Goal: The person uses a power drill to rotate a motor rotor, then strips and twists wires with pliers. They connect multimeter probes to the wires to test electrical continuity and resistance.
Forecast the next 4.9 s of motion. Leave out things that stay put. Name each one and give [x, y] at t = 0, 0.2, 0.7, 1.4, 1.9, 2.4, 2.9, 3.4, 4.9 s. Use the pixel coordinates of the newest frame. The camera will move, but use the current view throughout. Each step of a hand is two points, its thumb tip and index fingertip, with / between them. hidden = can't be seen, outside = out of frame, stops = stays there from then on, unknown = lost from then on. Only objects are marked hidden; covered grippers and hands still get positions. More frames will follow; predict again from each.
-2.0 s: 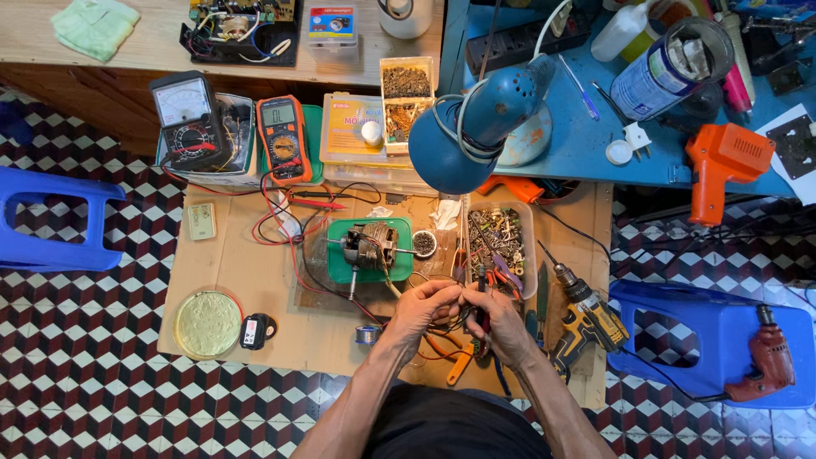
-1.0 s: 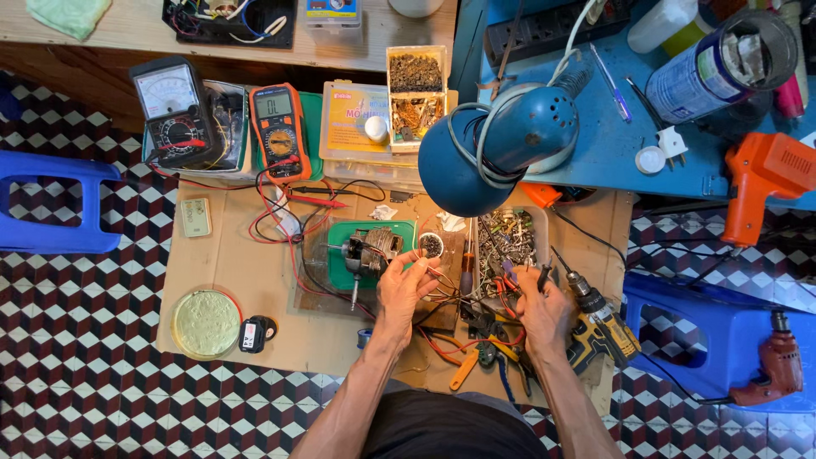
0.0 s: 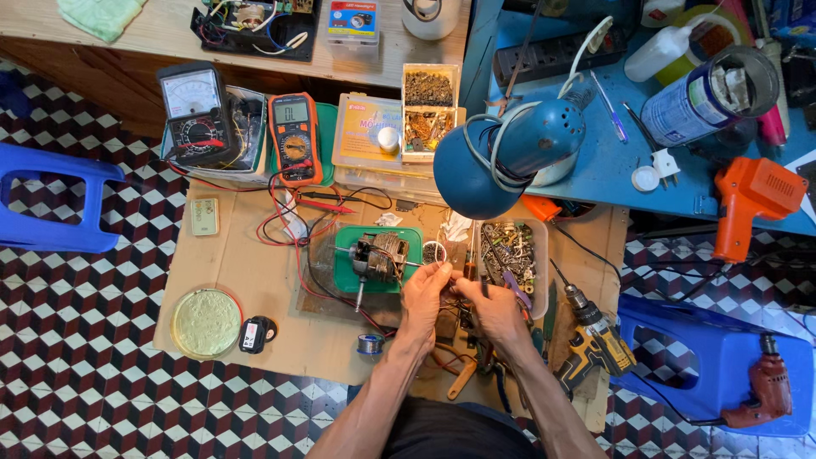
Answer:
red multimeter probe: [524, 351] [522, 359] [512, 316] [518, 373] [503, 355] [487, 338] [461, 320] [467, 320] [463, 328]
black multimeter probe: [485, 288] [547, 290] [523, 336] [485, 318] [485, 321] [462, 327] [450, 308] [457, 306] [456, 316]
thin motor lead wires: [451, 279] [452, 283] [453, 288] [460, 281] [461, 283] [452, 295] [430, 303] [430, 301] [432, 309]
left hand: [447, 267]/[449, 266] [445, 268]/[449, 268] [444, 272]/[450, 271] [459, 275]/[454, 267] [456, 276]/[456, 272] [444, 285]/[447, 281] [420, 282]/[429, 283] [420, 279]/[429, 284] [432, 289]/[442, 284]
right hand: [465, 284]/[457, 293] [537, 271]/[511, 283] [507, 308]/[495, 326] [531, 306]/[502, 315] [509, 378]/[497, 391] [472, 329]/[474, 326] [437, 307]/[440, 303] [444, 304]/[443, 314] [443, 313]/[438, 314]

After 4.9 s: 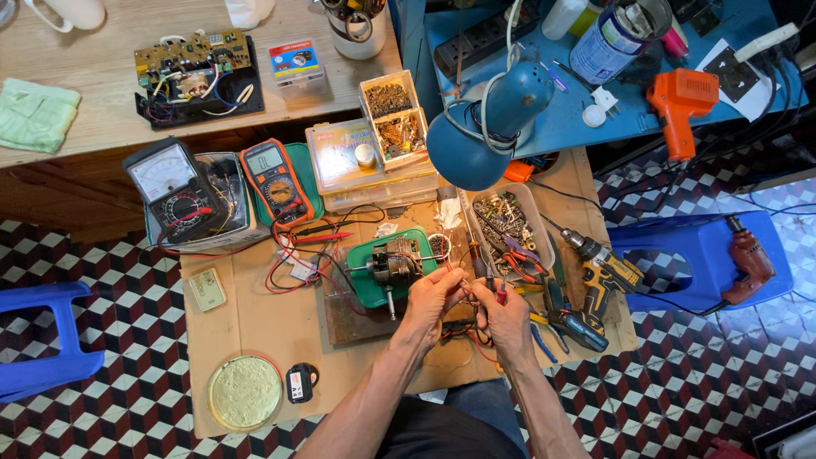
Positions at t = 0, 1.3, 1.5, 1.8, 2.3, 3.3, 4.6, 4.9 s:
red multimeter probe: [500, 292] [507, 285] [482, 290] [482, 293] [486, 286] [483, 307] [471, 296] [466, 292]
black multimeter probe: [490, 284] [500, 277] [472, 283] [469, 286] [474, 280] [474, 300] [464, 289] [461, 286]
thin motor lead wires: [464, 288] [458, 283] [448, 287] [447, 284] [450, 283] [453, 279] [443, 279] [445, 276]
left hand: [457, 271]/[461, 265] [435, 270]/[426, 251] [436, 273]/[427, 250] [436, 273]/[439, 263] [440, 269]/[443, 266] [441, 263]/[449, 265] [422, 259]/[425, 256] [426, 260]/[429, 256]
right hand: [478, 285]/[472, 289] [487, 278]/[483, 275] [459, 288]/[453, 277] [455, 289]/[454, 293] [464, 283]/[461, 294] [473, 284]/[467, 286] [462, 295]/[467, 280] [455, 292]/[466, 274]

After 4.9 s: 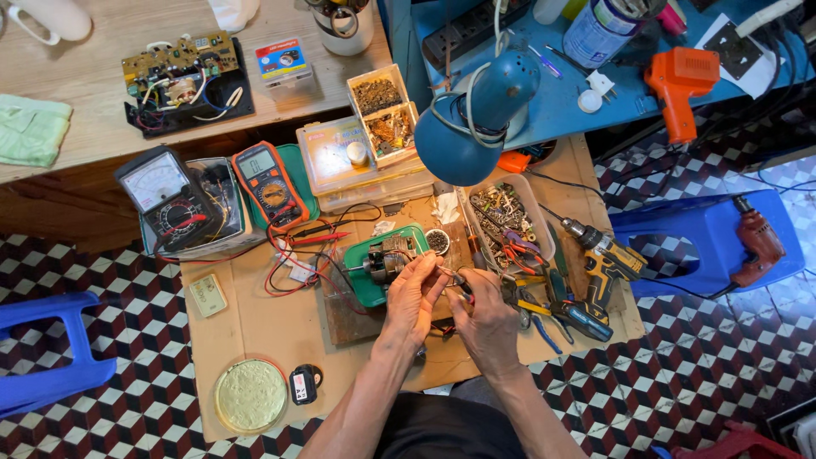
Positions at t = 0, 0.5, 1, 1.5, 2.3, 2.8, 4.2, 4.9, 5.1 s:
red multimeter probe: [467, 292] [579, 296] [453, 291] [493, 281] [485, 281] [479, 287] hidden [485, 303] [481, 304]
black multimeter probe: [462, 286] [573, 288] [448, 287] [484, 279] [477, 283] [466, 284] [481, 308] [480, 316] [479, 314]
thin motor lead wires: [446, 275] [446, 281] [435, 279] [452, 283] [455, 295] [448, 292] [464, 293] [451, 292] [447, 289]
left hand: [427, 260]/[430, 256] [417, 258]/[415, 248] [427, 270]/[429, 263] [430, 273]/[435, 267] [446, 274]/[446, 266] [441, 276]/[444, 268] [429, 288]/[435, 282] stops
right hand: [456, 292]/[466, 273] [558, 284]/[556, 295] [444, 292]/[449, 281] [468, 280]/[467, 285] [461, 291]/[461, 294] [464, 291]/[458, 289] [489, 260]/[484, 254] [460, 282]/[442, 285] [458, 279]/[441, 281]

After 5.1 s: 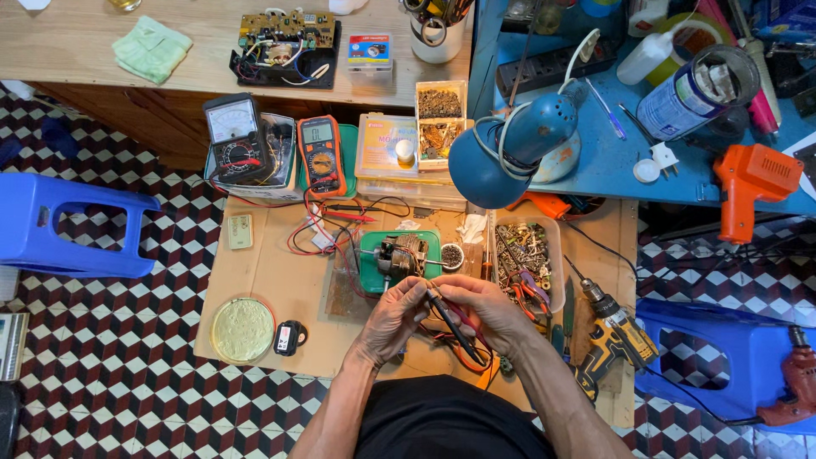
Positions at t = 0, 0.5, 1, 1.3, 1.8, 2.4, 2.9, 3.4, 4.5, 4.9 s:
red multimeter probe: [459, 319] [460, 320] [462, 307] [475, 311] [476, 313] [475, 319] [470, 350] [472, 369] hidden hidden
black multimeter probe: [454, 328] [452, 326] [453, 321] [456, 322] [451, 324] [447, 329] [419, 330] [409, 326] [459, 293] [462, 295]
thin motor lead wires: [433, 293] [433, 294] [434, 289] [441, 291] [445, 292] [447, 299] [431, 305] [424, 306] [448, 278] [452, 279]
left hand: [418, 285]/[426, 288] [416, 284]/[423, 287] [417, 281]/[424, 281] [421, 282]/[427, 283] [421, 286]/[427, 286] [421, 290]/[425, 291] [403, 287]/[409, 292] [390, 281]/[398, 286] [440, 263]/[443, 269] [448, 269]/[445, 268]
right hand: [445, 287]/[431, 285] [444, 288]/[431, 285] [453, 282]/[442, 274] [466, 285]/[455, 274] [474, 290]/[464, 280] [477, 299]/[468, 288] [482, 321]/[479, 308] [482, 339]/[483, 329] [468, 285]/[471, 279] [472, 284]/[473, 279]

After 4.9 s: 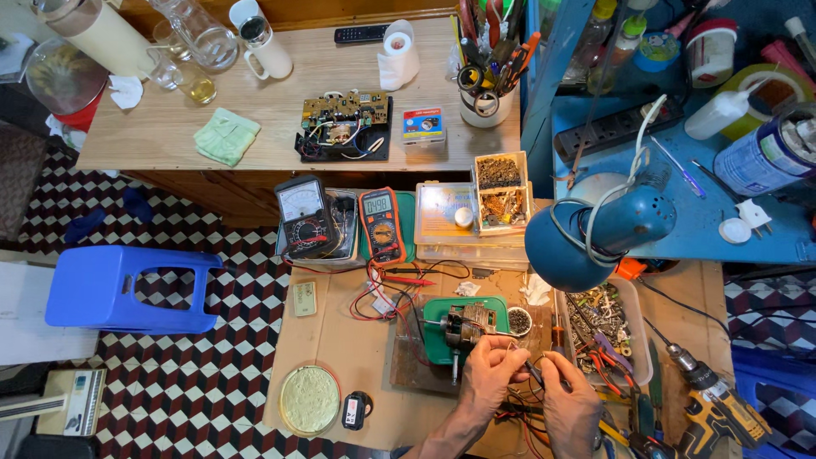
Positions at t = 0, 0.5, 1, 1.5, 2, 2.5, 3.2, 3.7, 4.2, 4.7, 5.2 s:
black multimeter probe: [535, 375] [528, 388] [519, 388] [517, 422] [520, 424] [524, 421] [524, 422] [520, 421] [520, 401] [521, 396] [526, 390]
thin motor lead wires: [523, 358] [517, 361] [519, 360] [524, 379] [523, 383] [525, 376] [524, 377] [522, 380] [534, 360] [532, 360] [528, 356]
left hand: [519, 350]/[513, 346] [512, 354]/[507, 347] [507, 353]/[505, 351] [513, 378]/[511, 382] [519, 375]/[521, 380] [518, 368]/[518, 372] [519, 370]/[519, 373] [514, 371]/[512, 374] [508, 357]/[506, 358] [509, 352]/[506, 352] [509, 348]/[508, 349]
right hand: [546, 363]/[546, 355] [536, 367]/[532, 358] [540, 371]/[535, 360] [537, 378]/[531, 368] [538, 377]/[533, 369] [541, 375]/[534, 367] [539, 377]/[533, 368] [535, 378]/[527, 371] [564, 346]/[559, 344] [569, 340]/[568, 353] [556, 358]/[550, 358]

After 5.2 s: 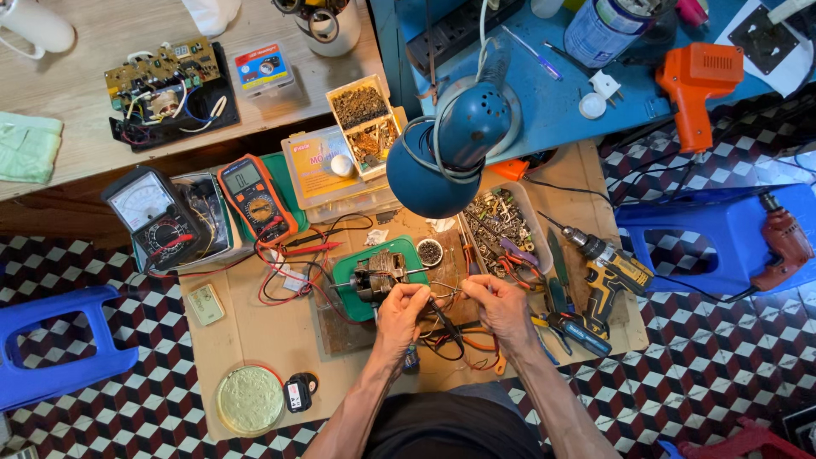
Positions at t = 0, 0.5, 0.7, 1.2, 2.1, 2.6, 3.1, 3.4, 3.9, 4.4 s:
red multimeter probe: hidden hidden hidden [477, 384] [463, 319] [474, 319] stops
black multimeter probe: [447, 325] [447, 335] [436, 338] [429, 352] [425, 363] [432, 356] [428, 354] stops
thin motor lead wires: [444, 292] [436, 297] [436, 299] [439, 305] [437, 307] [443, 305] stops
left hand: [423, 291]/[424, 292] [425, 297]/[426, 295] [420, 298]/[422, 297] [416, 306]/[420, 306] [421, 315]/[424, 315] [424, 313]/[425, 313] [421, 311]/[422, 311] [418, 309]/[419, 309] [416, 307]/[417, 305] [413, 303]/[416, 302]
right hand: [470, 286]/[466, 286] [445, 298]/[441, 293] [452, 303]/[446, 300] [469, 341]/[455, 340] [463, 301]/[447, 289] [466, 298]/[454, 285] [465, 295]/[454, 283] [466, 294]/[454, 282] [471, 295]/[459, 282] [472, 293]/[460, 281]

